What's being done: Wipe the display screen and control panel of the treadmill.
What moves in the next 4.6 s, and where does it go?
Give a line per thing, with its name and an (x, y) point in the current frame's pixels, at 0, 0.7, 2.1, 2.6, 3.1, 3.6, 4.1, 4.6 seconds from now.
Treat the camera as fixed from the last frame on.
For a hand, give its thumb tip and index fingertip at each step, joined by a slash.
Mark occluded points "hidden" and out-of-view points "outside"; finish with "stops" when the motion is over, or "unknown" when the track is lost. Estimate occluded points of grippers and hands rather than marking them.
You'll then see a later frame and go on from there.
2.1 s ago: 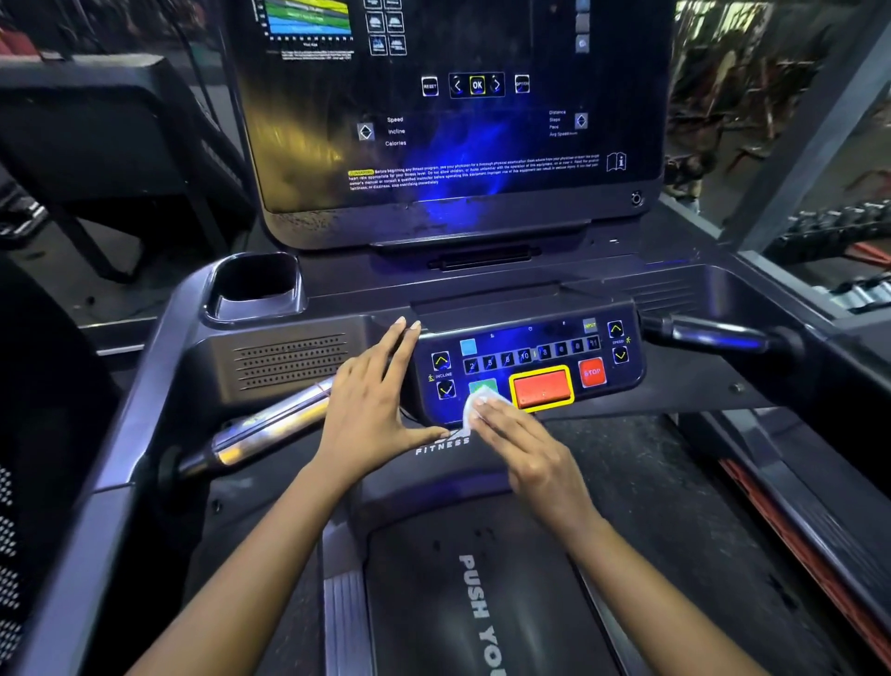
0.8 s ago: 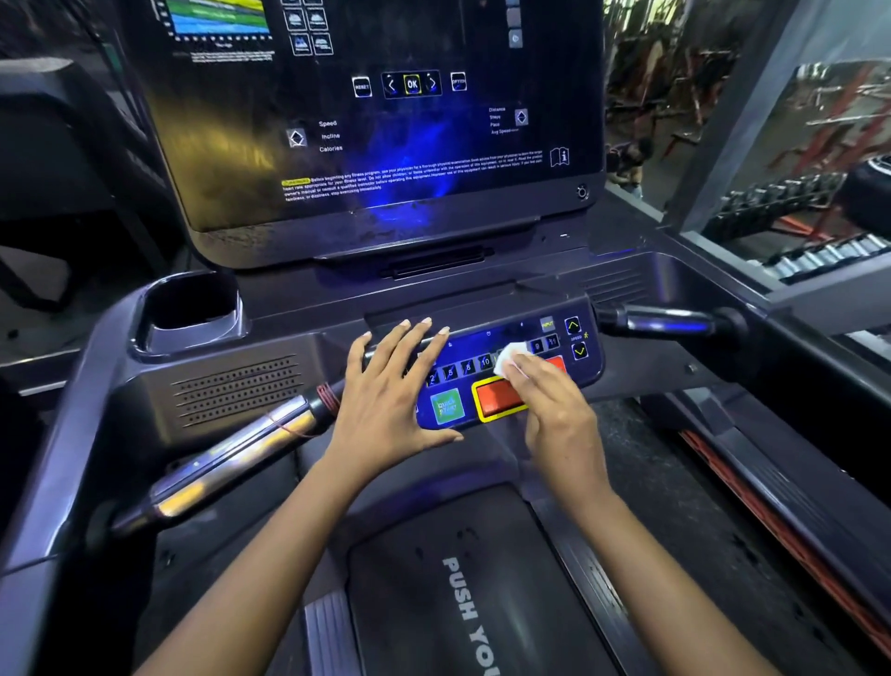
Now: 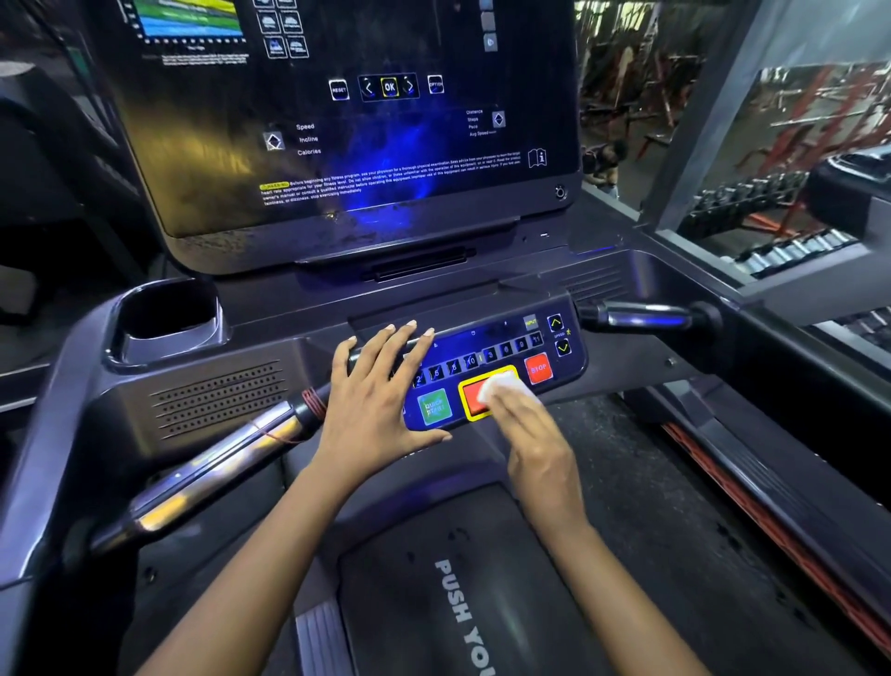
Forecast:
small white wipe: (498, 385) (540, 332) (571, 305) (574, 340) (545, 355) (514, 356) (469, 361) (440, 354)
left hand: (452, 434)/(421, 335) (484, 406)/(461, 327) (481, 404)/(452, 325) (483, 405)/(452, 326) (486, 405)/(452, 325) (486, 405)/(452, 327) (453, 413)/(406, 326) (421, 429)/(370, 337)
right hand: (529, 435)/(495, 388) (548, 384)/(538, 338) (601, 348)/(571, 312) (598, 385)/(570, 344) (577, 389)/(549, 348) (541, 397)/(516, 352) (485, 405)/(457, 364) (462, 395)/(427, 357)

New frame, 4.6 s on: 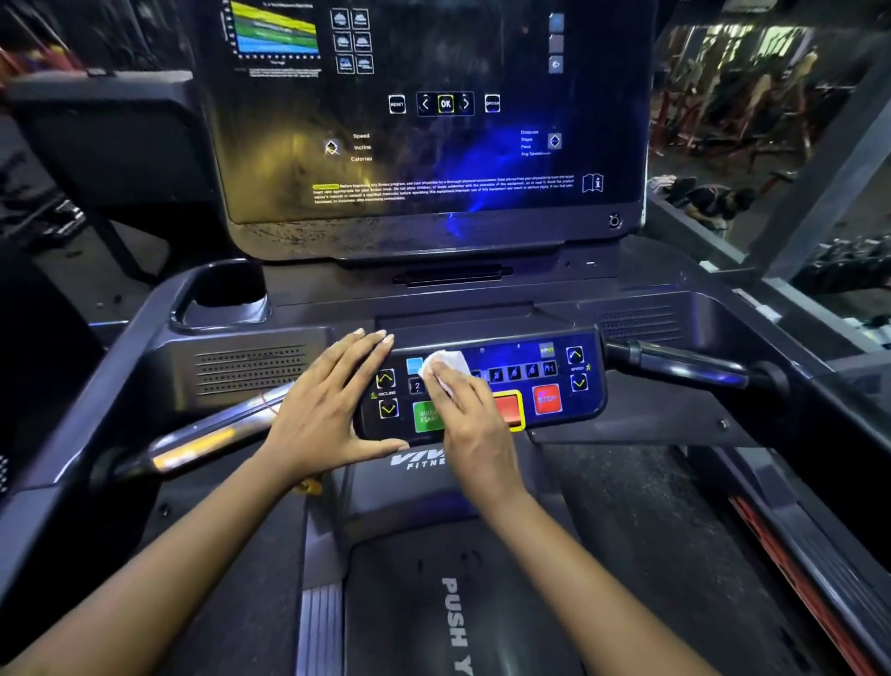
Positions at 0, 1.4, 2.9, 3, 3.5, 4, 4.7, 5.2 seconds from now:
small white wipe: (444, 365) (389, 331) (509, 308) (497, 318) (469, 318) (443, 331) (523, 321) (464, 318)
left hand: (411, 435)/(382, 338) (395, 354)/(364, 317) (433, 365)/(409, 321) (434, 364)/(409, 321) (433, 362)/(399, 318) (411, 373)/(371, 325) (440, 369)/(404, 313) (454, 371)/(424, 325)
right hand: (458, 410)/(432, 366) (398, 326)/(379, 330) (521, 305)/(494, 312) (512, 312)/(488, 317) (487, 309)/(453, 313) (463, 318)/(432, 327) (545, 318)/(524, 320) (485, 315)/(462, 318)

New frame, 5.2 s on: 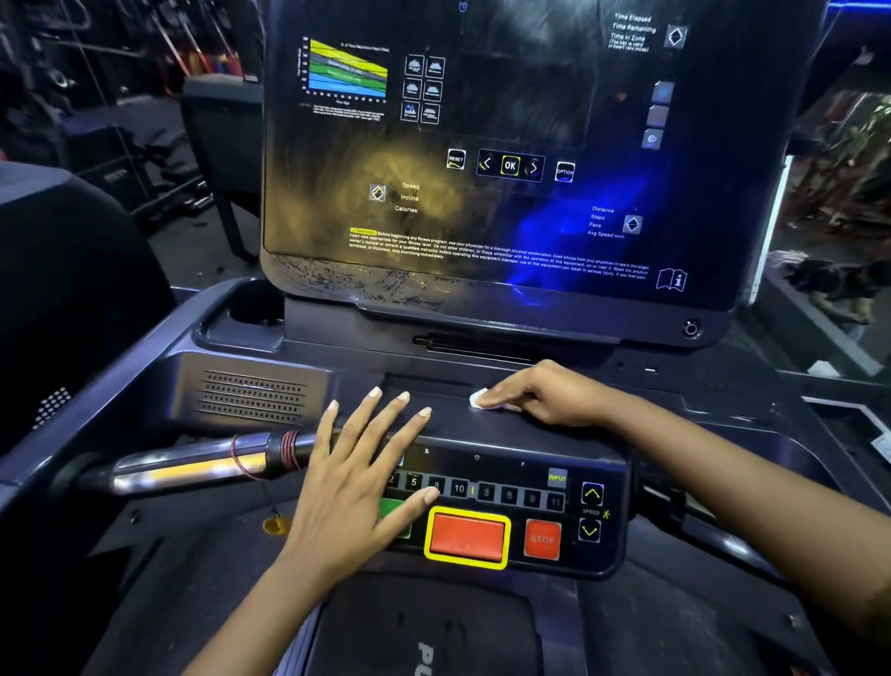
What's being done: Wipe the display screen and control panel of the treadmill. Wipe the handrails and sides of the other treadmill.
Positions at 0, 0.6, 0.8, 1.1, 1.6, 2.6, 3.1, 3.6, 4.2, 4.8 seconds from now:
small white wipe: (480, 399) (535, 437) (549, 512) (541, 529) (478, 466) (590, 479) (439, 520) (463, 527) outside hidden
left hand: (434, 476)/(421, 407) (434, 485)/(424, 413) (424, 504)/(425, 425) (399, 548)/(405, 440) (402, 553)/(395, 433) (405, 564)/(395, 432) (402, 562)/(395, 435) (402, 568)/(399, 440) outside unknown
right hand: (506, 401)/(478, 399) (567, 448)/(530, 430) (576, 536)/(548, 501) (567, 580)/(549, 525) (464, 530)/(465, 470) (585, 536)/(582, 480) (433, 581)/(423, 525) (434, 598)/(433, 535) outside unknown

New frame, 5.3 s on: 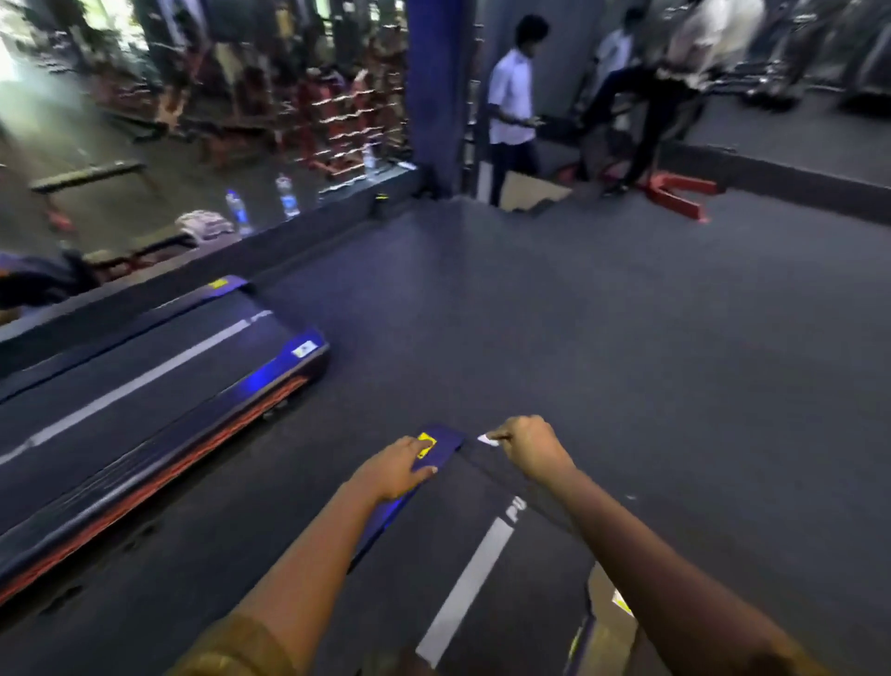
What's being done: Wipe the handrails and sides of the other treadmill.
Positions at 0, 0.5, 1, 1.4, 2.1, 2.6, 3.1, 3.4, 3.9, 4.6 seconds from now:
small white wipe: (489, 439) (544, 344) (506, 297) (470, 310) (385, 293) (267, 310) (133, 369) outside outside outside
left hand: (436, 464)/(431, 438) (506, 361)/(503, 346) (480, 310)/(473, 303) (449, 327)/(436, 323) (378, 320)/(361, 322) (281, 347)/(260, 357) (176, 395)/(150, 412) (8, 463)/outside outside outside
right hand: (504, 437)/(489, 430) (553, 340)/(543, 338) (513, 292)/(503, 295) (475, 306)/(467, 308) (389, 286)/(380, 294) (266, 303)/(260, 312) (132, 360)/(128, 371) outside outside outside

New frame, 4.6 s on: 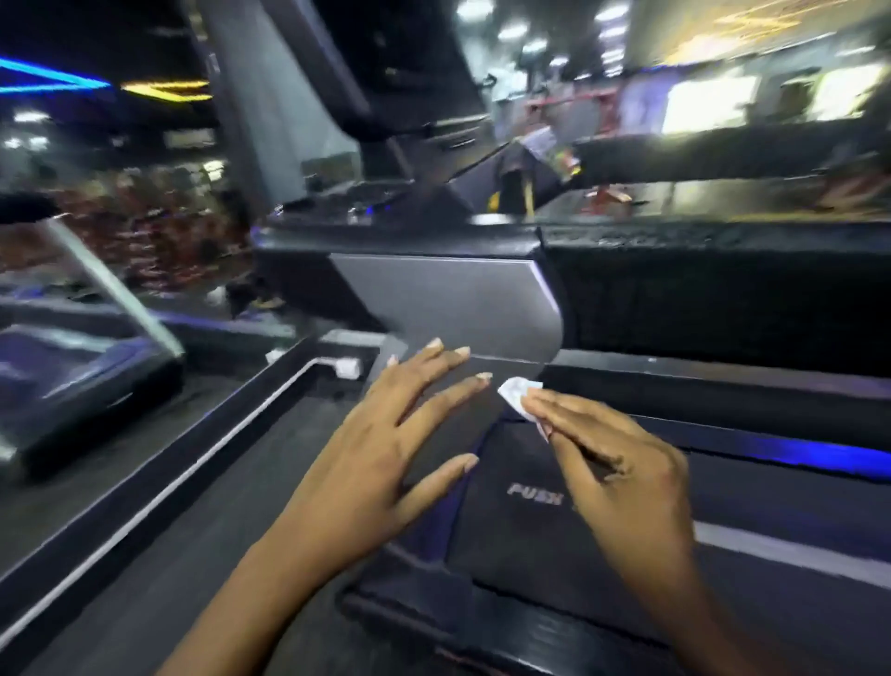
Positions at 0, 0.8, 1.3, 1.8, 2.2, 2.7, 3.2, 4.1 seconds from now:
small white wipe: (521, 396) (550, 238) (750, 231) (697, 214) (568, 216) (655, 273) (697, 341) (717, 312)
left hand: (477, 449)/(486, 367) (504, 363)/(523, 217) (507, 362)/(531, 217) (508, 361)/(532, 220) (507, 362)/(533, 223) (552, 317)/(609, 202) (549, 326)/(612, 217) (550, 324)/(612, 216)
right hand: (552, 424)/(528, 395) (556, 289)/(545, 239) (751, 320)/(740, 240) (726, 274)/(690, 225) (607, 234)/(576, 201) (680, 337)/(670, 273) (700, 377)/(699, 341) (702, 338)/(694, 308)

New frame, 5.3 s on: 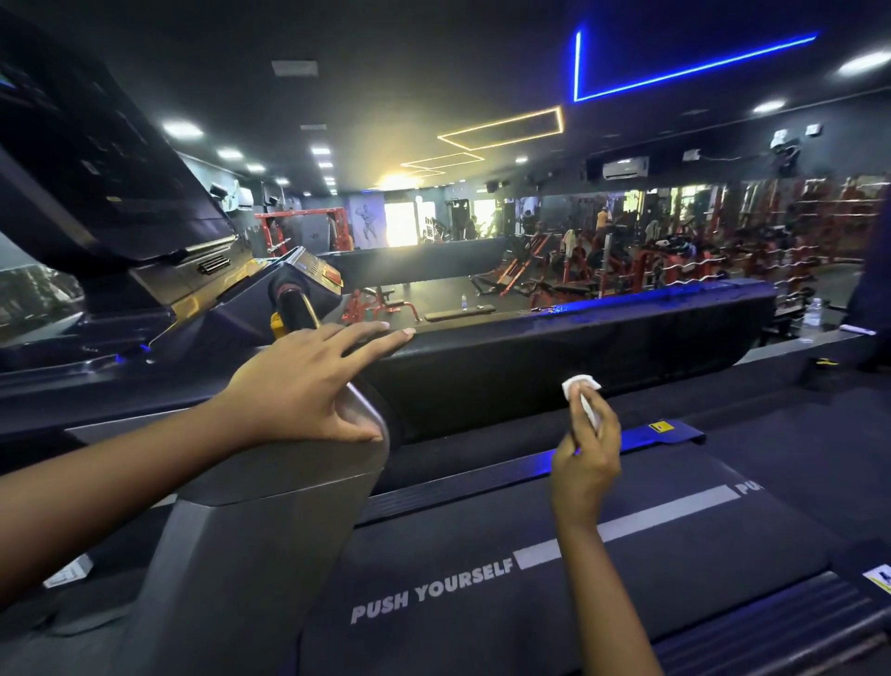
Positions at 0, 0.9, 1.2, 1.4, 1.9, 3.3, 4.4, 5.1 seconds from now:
small white wipe: (581, 387) (483, 379) (584, 350) (615, 345) (586, 304) (640, 297) (607, 298) (602, 322)
left hand: (382, 431)/(407, 328) (468, 403)/(488, 316) (470, 402)/(487, 315) (471, 402)/(486, 318) (470, 403)/(483, 319) (469, 407)/(493, 323) (557, 377)/(587, 308) (554, 376)/(584, 309)
right hand: (579, 428)/(579, 389) (505, 404)/(484, 375) (593, 382)/(582, 353) (614, 381)/(609, 345) (605, 334)/(579, 303) (657, 349)/(633, 303) (639, 317)/(604, 296) (630, 361)/(610, 324)

